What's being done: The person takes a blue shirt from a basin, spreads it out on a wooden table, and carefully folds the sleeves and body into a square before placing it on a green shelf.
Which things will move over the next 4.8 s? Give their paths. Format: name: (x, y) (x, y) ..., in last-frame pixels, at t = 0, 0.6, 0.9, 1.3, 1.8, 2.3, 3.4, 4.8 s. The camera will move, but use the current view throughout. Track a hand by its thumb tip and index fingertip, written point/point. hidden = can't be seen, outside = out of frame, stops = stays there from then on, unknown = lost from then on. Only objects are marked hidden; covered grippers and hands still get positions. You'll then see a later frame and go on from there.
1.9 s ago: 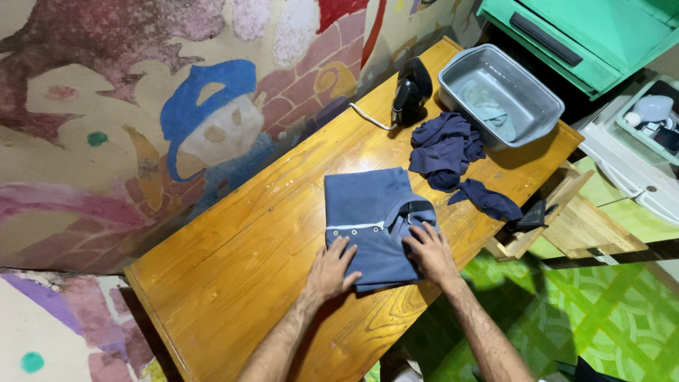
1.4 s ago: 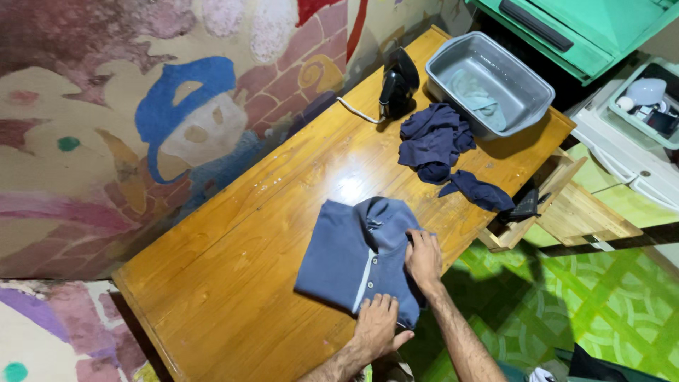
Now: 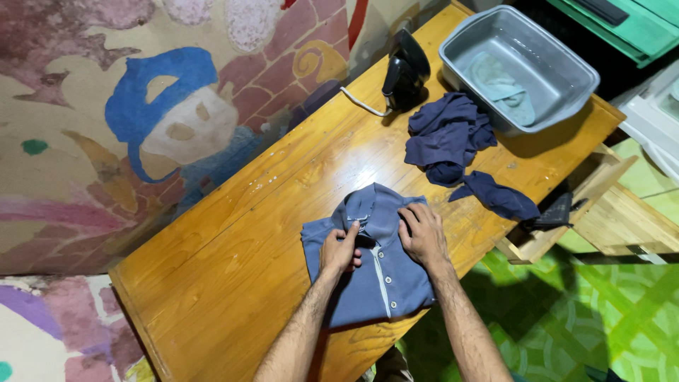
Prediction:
left hand: (357, 223)/(350, 238) (348, 218)/(350, 237) (345, 223)/(332, 232) (339, 207)/(334, 207) (333, 206)/(337, 210) (345, 203)/(346, 207) (358, 214)/(340, 200) (352, 220)/(342, 212)
right hand: (400, 222)/(400, 210) (357, 257)/(362, 231) (365, 254)/(358, 237) (362, 252)/(353, 246) (362, 257)/(355, 251) (359, 258)/(352, 252) (368, 207)/(388, 184) (397, 197)/(405, 200)

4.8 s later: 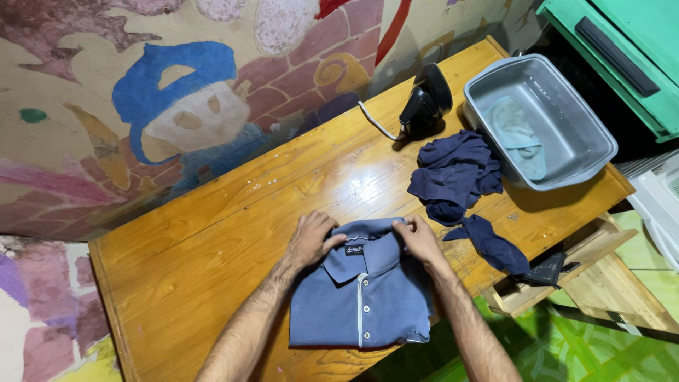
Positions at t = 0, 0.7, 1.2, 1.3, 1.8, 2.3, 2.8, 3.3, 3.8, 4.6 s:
blue polo shirt: (360, 289) (360, 286) (360, 287) (360, 288) (358, 286) (354, 284) (355, 283) (357, 286) (368, 300) (408, 313)
left hand: (345, 238)/(336, 228) (376, 229)/(374, 227) (374, 233)/(376, 223) (383, 239)/(388, 224) (382, 218)/(382, 215) (382, 218)/(380, 211) (326, 237)/(317, 225) (325, 275)/(287, 266) (330, 282)/(311, 269) (359, 304)/(338, 284)
right hand: (394, 224)/(401, 228) (377, 246)/(385, 234) (394, 245)/(406, 248) (399, 246)/(407, 240) (407, 242)/(399, 244) (388, 256)/(399, 246) (393, 264)/(415, 242) (392, 279)/(406, 260) (408, 282)/(417, 259) (460, 303)/(461, 281)

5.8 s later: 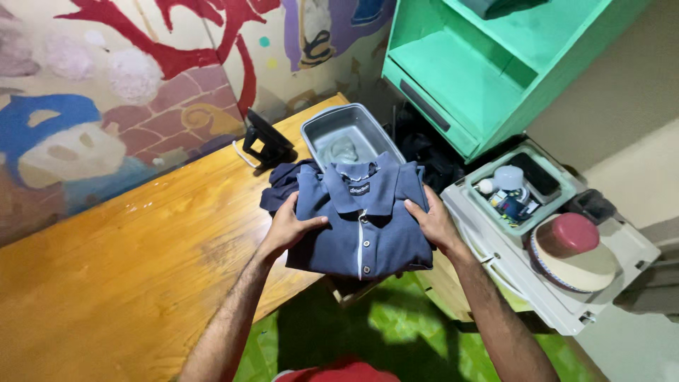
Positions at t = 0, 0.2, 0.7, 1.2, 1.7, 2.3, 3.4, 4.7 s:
blue polo shirt: (361, 219) (386, 199) (405, 153) (423, 127) (448, 69) outside outside outside
left hand: (326, 219)/(312, 192) (347, 199)/(336, 171) (375, 143)/(374, 125) (376, 139)/(387, 122) (383, 100)/(388, 75) outside outside outside
right hand: (406, 202)/(409, 182) (431, 186)/(433, 174) (451, 155)/(445, 154) (472, 118)/(466, 120) (494, 61)/(485, 66) outside outside (459, 1)/outside

